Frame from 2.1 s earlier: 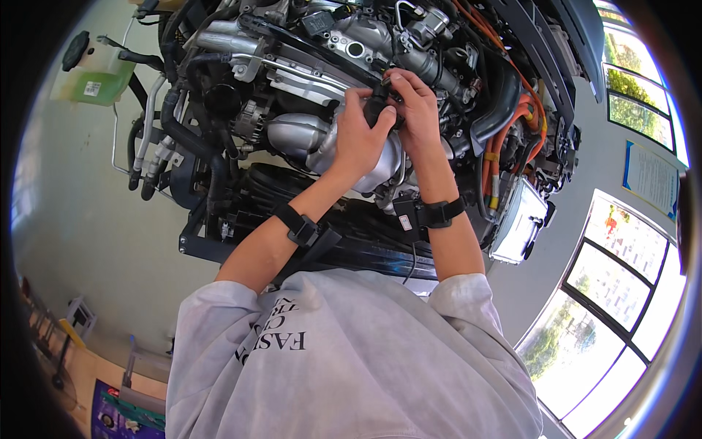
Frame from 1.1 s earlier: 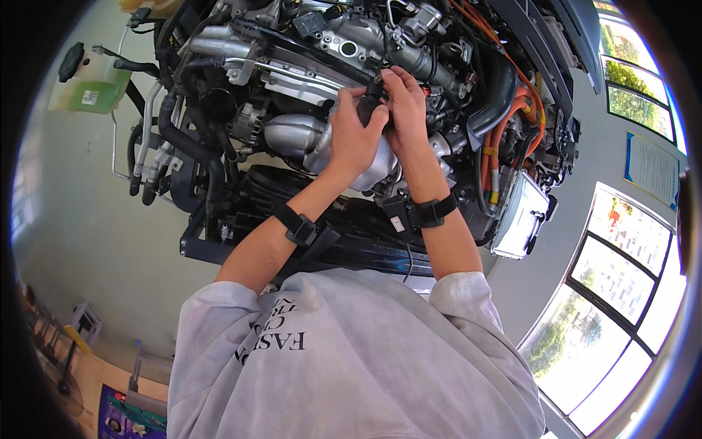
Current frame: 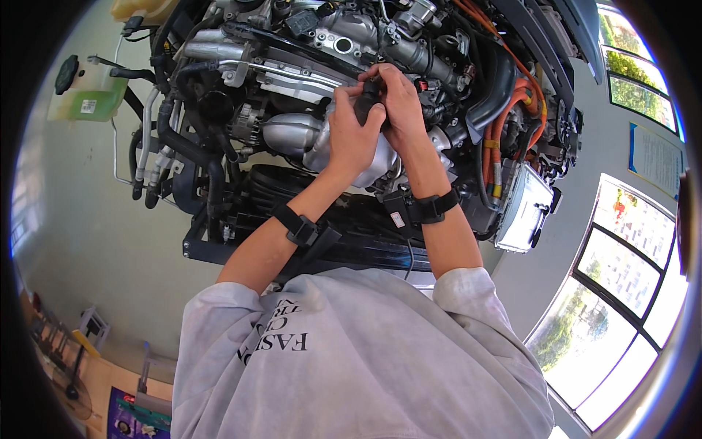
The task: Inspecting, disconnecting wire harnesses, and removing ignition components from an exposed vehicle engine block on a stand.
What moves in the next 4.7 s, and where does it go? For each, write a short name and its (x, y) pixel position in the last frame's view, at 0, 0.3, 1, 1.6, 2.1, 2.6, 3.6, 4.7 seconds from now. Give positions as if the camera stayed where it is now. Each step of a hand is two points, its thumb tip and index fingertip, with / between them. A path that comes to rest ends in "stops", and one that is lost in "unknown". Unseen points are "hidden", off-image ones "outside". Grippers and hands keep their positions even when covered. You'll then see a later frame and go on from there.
black ignition coil: (366, 100) (366, 98) (365, 102) (356, 95) (353, 94) (349, 98) (347, 86) (311, 81)
chrome socket: hidden hidden hidden hidden hidden hidden (394, 74) (515, 205)
left hand: (381, 107)/(363, 93) (378, 107)/(361, 93) (375, 113)/(359, 96) (364, 104)/(349, 92) (359, 104)/(348, 94) (354, 102)/(344, 93) (356, 95)/(345, 85) (330, 81)/(315, 72)
right hand: (385, 68)/(370, 73) (382, 68)/(369, 72) (379, 74)/(366, 78) (372, 66)/(359, 70) (368, 67)/(354, 73) (363, 67)/(348, 73) (416, 76)/(389, 79) (513, 207)/(518, 203)

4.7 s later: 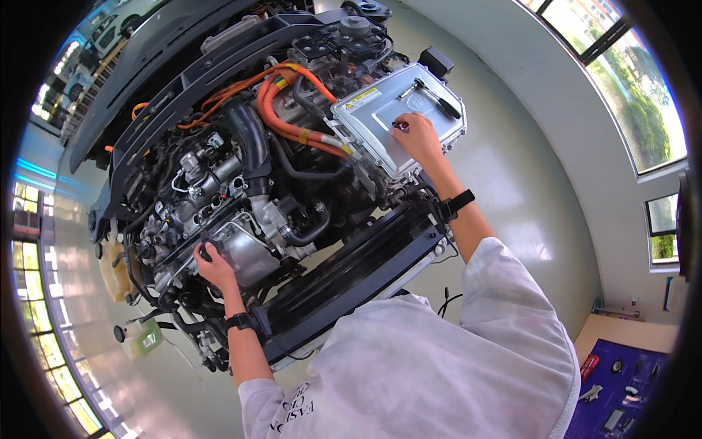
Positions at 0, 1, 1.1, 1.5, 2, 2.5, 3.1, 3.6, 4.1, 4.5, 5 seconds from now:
black ignition coil: (205, 251) (199, 255) (203, 249) (208, 239) (214, 236) (211, 239) (203, 203) (216, 193) (209, 184) (192, 195) (206, 208)
chrome socket: (400, 125) (387, 128) stops
left hand: (208, 243)/(205, 244) (205, 245)/(199, 245) (206, 240)/(202, 240) (213, 232)/(207, 234) (218, 230)/(217, 229) (214, 234)/(218, 228) (207, 208)/(200, 194) (191, 239)/(177, 234) (198, 251)/(182, 238) (179, 352)/(169, 335) (227, 271)/(219, 263)
right hand: (396, 132)/(400, 121) (437, 162)/(430, 170) (437, 171)/(431, 185) (432, 232)/(417, 236) (338, 283)/(334, 281) (310, 309)/(306, 301) (207, 200)/(210, 216) (216, 173)/(213, 190) (203, 166)/(201, 180) (187, 189)/(193, 193) (199, 207)/(211, 207)

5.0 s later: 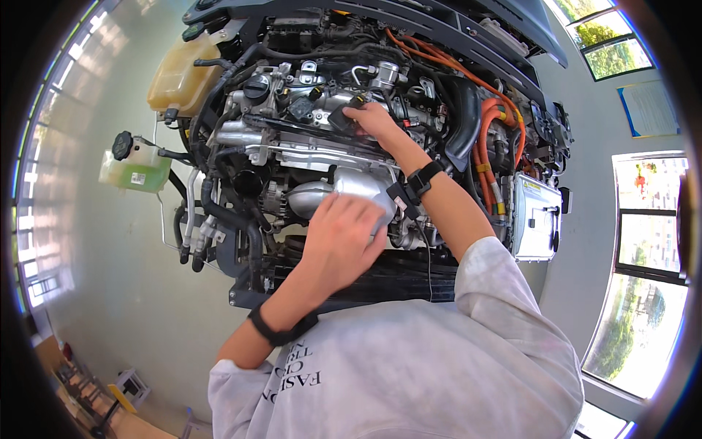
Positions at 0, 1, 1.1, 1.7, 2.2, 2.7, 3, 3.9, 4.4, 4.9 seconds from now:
left hand: (372, 213)/(371, 199) (345, 127)/(332, 106) (342, 127)/(330, 106) (335, 130)/(325, 106) (337, 130)/(329, 107) (337, 130)/(330, 106) (335, 127)/(327, 103) (367, 98)/(371, 82) (361, 92)/(369, 79) (368, 92)/(376, 77)
right hand: (342, 110)/(347, 121) (356, 98)/(361, 94) (354, 100)/(359, 97) (347, 124)/(350, 117) (359, 131)/(349, 124) (358, 135)/(349, 127) (365, 150)/(359, 135) (443, 295)/(444, 287) (435, 303)/(436, 296) (438, 301)/(442, 294)

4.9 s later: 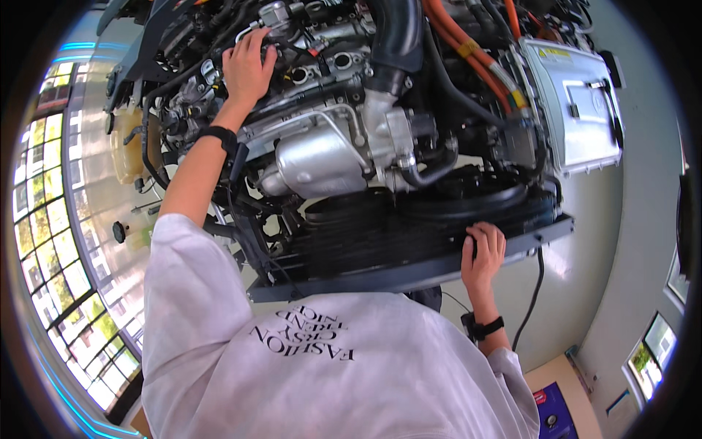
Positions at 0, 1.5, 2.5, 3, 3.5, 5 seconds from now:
bunch of small metal bolts: hidden hidden outside outside outside (319, 435)
left hand: (270, 48)/(266, 31) (437, 330)/(437, 325) (368, 398)/(369, 393) (334, 426)/(335, 423) (324, 414)/(325, 409) (319, 419)/(319, 413)
right hand: (469, 235)/(471, 225) (338, 393)/(339, 389) (298, 425)/(297, 424) (309, 436)/(309, 436) (316, 437)/(315, 438) (318, 429)/(320, 429)

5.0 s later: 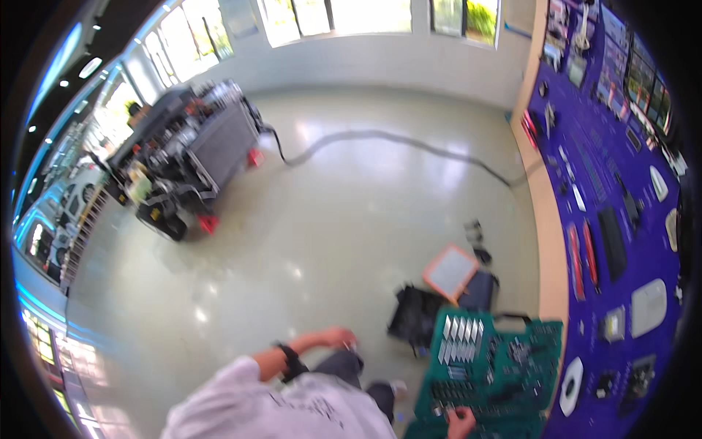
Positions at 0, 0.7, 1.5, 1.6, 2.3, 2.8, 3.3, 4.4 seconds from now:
small metal bolt: (448, 410) (349, 316) (250, 190) (246, 183) (224, 152) (199, 149) (180, 133) (174, 161)
bunch of small metal bolts: (442, 410) (335, 309) (233, 179) (229, 172) (210, 140) hidden hidden (176, 180)
left hand: (363, 356)/(363, 359) (342, 288)/(352, 314) (246, 192)/(252, 197) (244, 183)/(247, 190) (220, 151)/(224, 156) (191, 170)/(194, 172) (180, 169)/(181, 172) (183, 191)/(185, 192)
right hand: (451, 421)/(455, 421) (335, 301)/(342, 300) (251, 190)/(252, 189) (249, 182)/(250, 182) (225, 150)/(224, 151) (201, 147)/(201, 148) (180, 133)/(180, 133) (176, 160)/(175, 160)

